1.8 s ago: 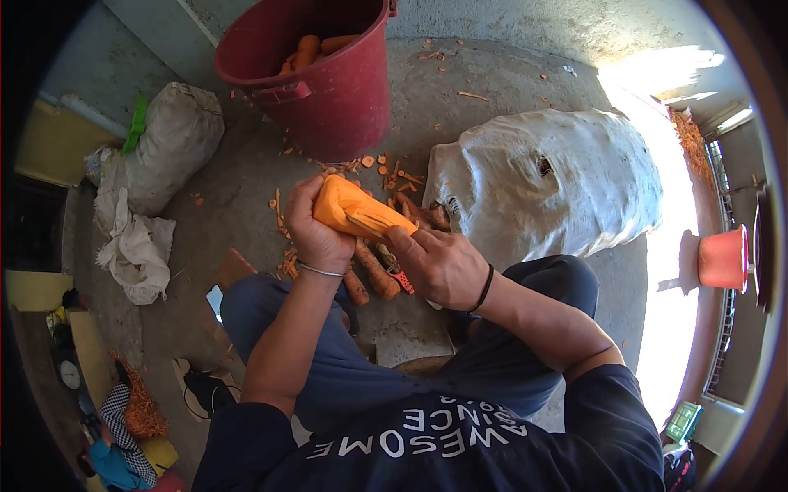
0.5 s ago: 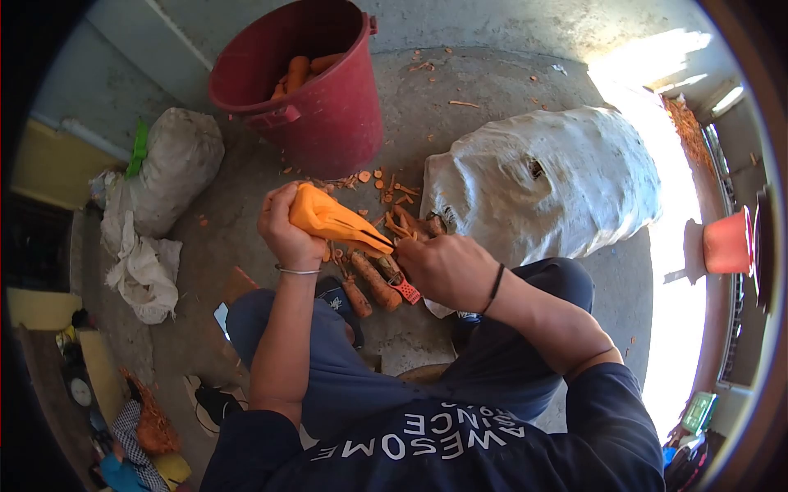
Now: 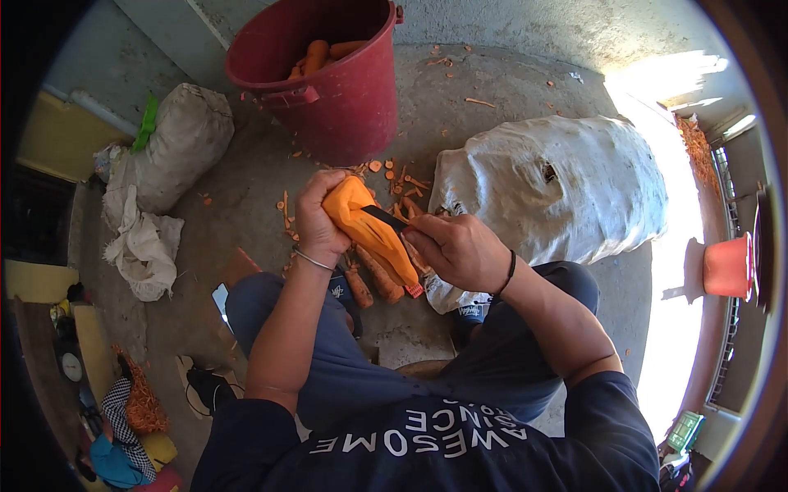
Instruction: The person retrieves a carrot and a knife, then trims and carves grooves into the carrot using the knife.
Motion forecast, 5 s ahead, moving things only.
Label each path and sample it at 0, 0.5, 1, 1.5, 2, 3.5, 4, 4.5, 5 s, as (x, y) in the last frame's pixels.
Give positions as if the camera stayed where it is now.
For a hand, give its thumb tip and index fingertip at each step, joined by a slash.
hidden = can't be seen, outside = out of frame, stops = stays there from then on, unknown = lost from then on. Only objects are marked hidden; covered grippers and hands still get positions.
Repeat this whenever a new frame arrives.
large peeled carrot: (369, 231) (375, 232) (372, 229) (372, 233) (379, 239) (400, 258) (399, 250) (386, 231) (373, 225)
red-handled knife: (401, 225) (399, 233) (399, 231) (406, 235) (413, 230) (413, 219) (413, 222) (422, 222) (411, 220)
left hand: (330, 173)/(344, 175) (338, 175)/(351, 176) (343, 178)/(348, 180) (354, 181)/(357, 183) (351, 182)/(357, 182) (369, 194)/(375, 197) (366, 192)/(367, 195) (345, 178)/(354, 174) (325, 172)/(338, 174)
right hand: (413, 239)/(417, 233) (406, 247)/(411, 241) (412, 242)/(415, 243) (414, 244)/(413, 251) (423, 240)/(424, 234) (411, 247)/(423, 236) (415, 243)/(424, 229) (421, 240)/(432, 229) (410, 239)/(423, 229)

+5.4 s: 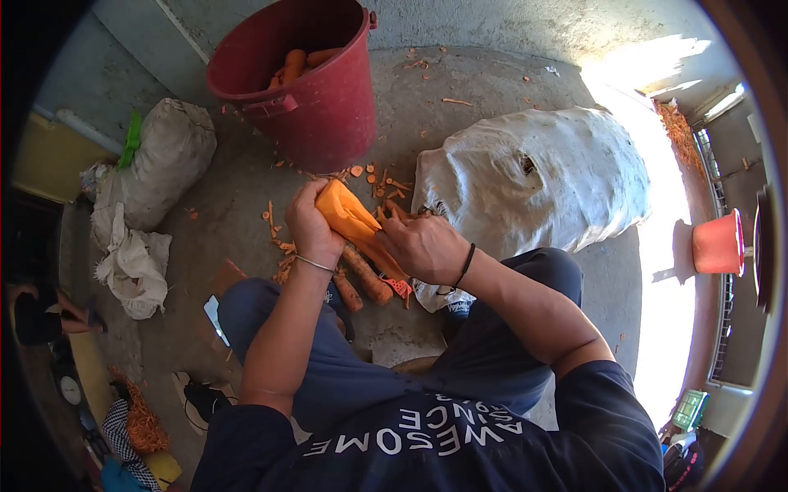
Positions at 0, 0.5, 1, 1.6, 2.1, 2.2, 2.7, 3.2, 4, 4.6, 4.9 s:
large peeled carrot: (358, 226) (356, 223) (357, 223) (349, 226) (343, 224) (342, 223) (343, 222) (344, 222) (369, 237) (360, 226) (383, 245)
red-handled knife: (387, 228) (384, 234) (380, 240) (373, 244) (372, 243) (372, 242) (376, 245) (386, 237) (390, 232) (404, 229) (400, 216)
left hand: (317, 182)/(322, 182) (319, 181)/(321, 182) (319, 178)/(320, 184) (309, 181)/(312, 183) (303, 180)/(312, 182) (304, 180)/(313, 182) (306, 180)/(313, 181) (301, 175)/(308, 175) (337, 183)/(338, 187) (318, 177)/(324, 176) (354, 191)/(356, 193)
right hand: (385, 243)/(400, 237) (382, 247)/(394, 240) (383, 250)/(402, 249) (385, 258)/(397, 254) (381, 261)/(394, 254) (380, 261)/(395, 254) (385, 263)/(395, 256) (389, 254)/(404, 254) (395, 243)/(401, 244) (402, 251)/(422, 241) (379, 251)/(405, 223)

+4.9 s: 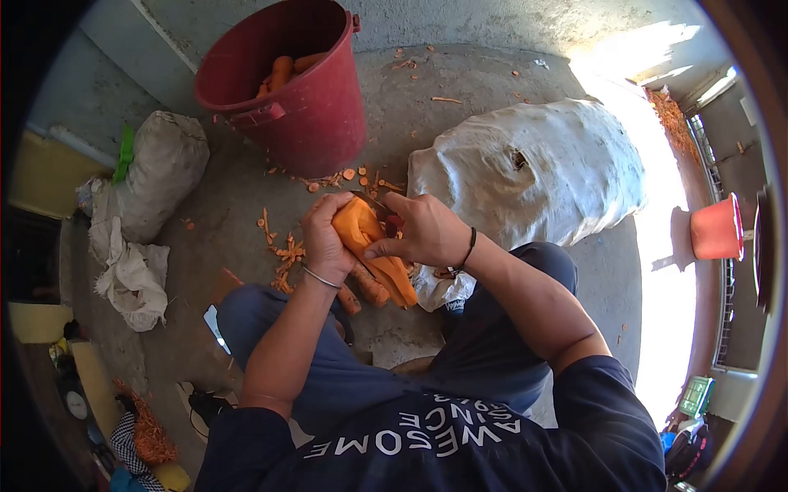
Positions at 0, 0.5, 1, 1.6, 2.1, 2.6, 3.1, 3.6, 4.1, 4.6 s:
large peeled carrot: (373, 248) (379, 252) (376, 256) (371, 249) (369, 236) (375, 237) (367, 234) (356, 228) stops
red-handled knife: (388, 219) (382, 218) (429, 158) (395, 219) (389, 204) (433, 163) (401, 196) (374, 250) (373, 259) (384, 212)
left hand: (342, 196)/(344, 198) (346, 198)/(348, 203) (342, 193)/(352, 196) (328, 187)/(348, 186) (329, 197)/(367, 187) (342, 192)/(382, 191) (336, 191)/(373, 191) (326, 183)/(362, 181) (325, 184)/(364, 184) (325, 183)/(368, 187)
right hand: (368, 255)/(393, 225) (380, 237)/(389, 225) (414, 187)/(420, 186) (376, 260)/(380, 220) (367, 231)/(382, 205) (426, 176)/(420, 164) (400, 199)/(403, 199) (377, 259)/(388, 252) (375, 267)/(386, 256) (384, 219)/(398, 216)

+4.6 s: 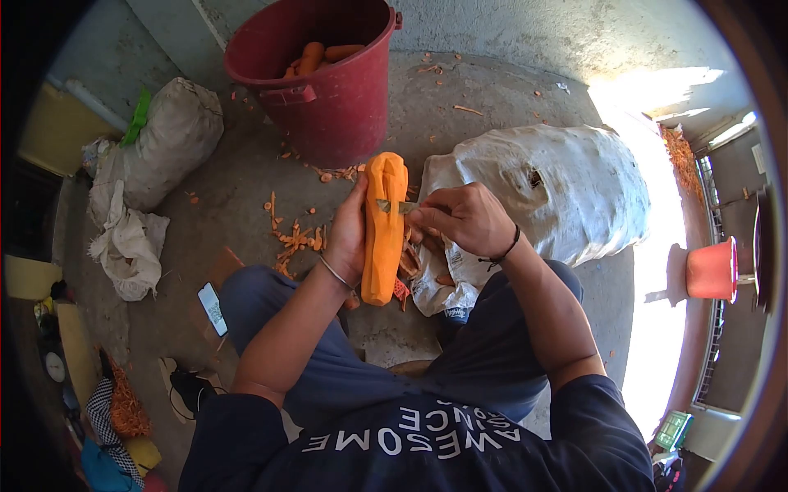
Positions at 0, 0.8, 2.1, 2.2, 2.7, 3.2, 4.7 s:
large peeled carrot: (383, 228) (389, 235) (401, 244) (398, 243) (406, 254) stops
red-handled knife: (415, 209) (411, 239) (448, 170) (433, 192) (441, 183) (456, 169) (460, 164)
left hand: (357, 172)/(400, 182) (367, 181)/(403, 189) (380, 193)/(415, 202) (375, 193)/(411, 202) (386, 200)/(422, 213) (387, 205)/(423, 215) (417, 230)/(416, 199)
right hand: (416, 216)/(427, 215) (412, 252)/(424, 237) (444, 171)/(456, 181) (428, 192)/(444, 194) (438, 188)/(449, 188) (453, 168)/(471, 182) (429, 174)/(439, 179)

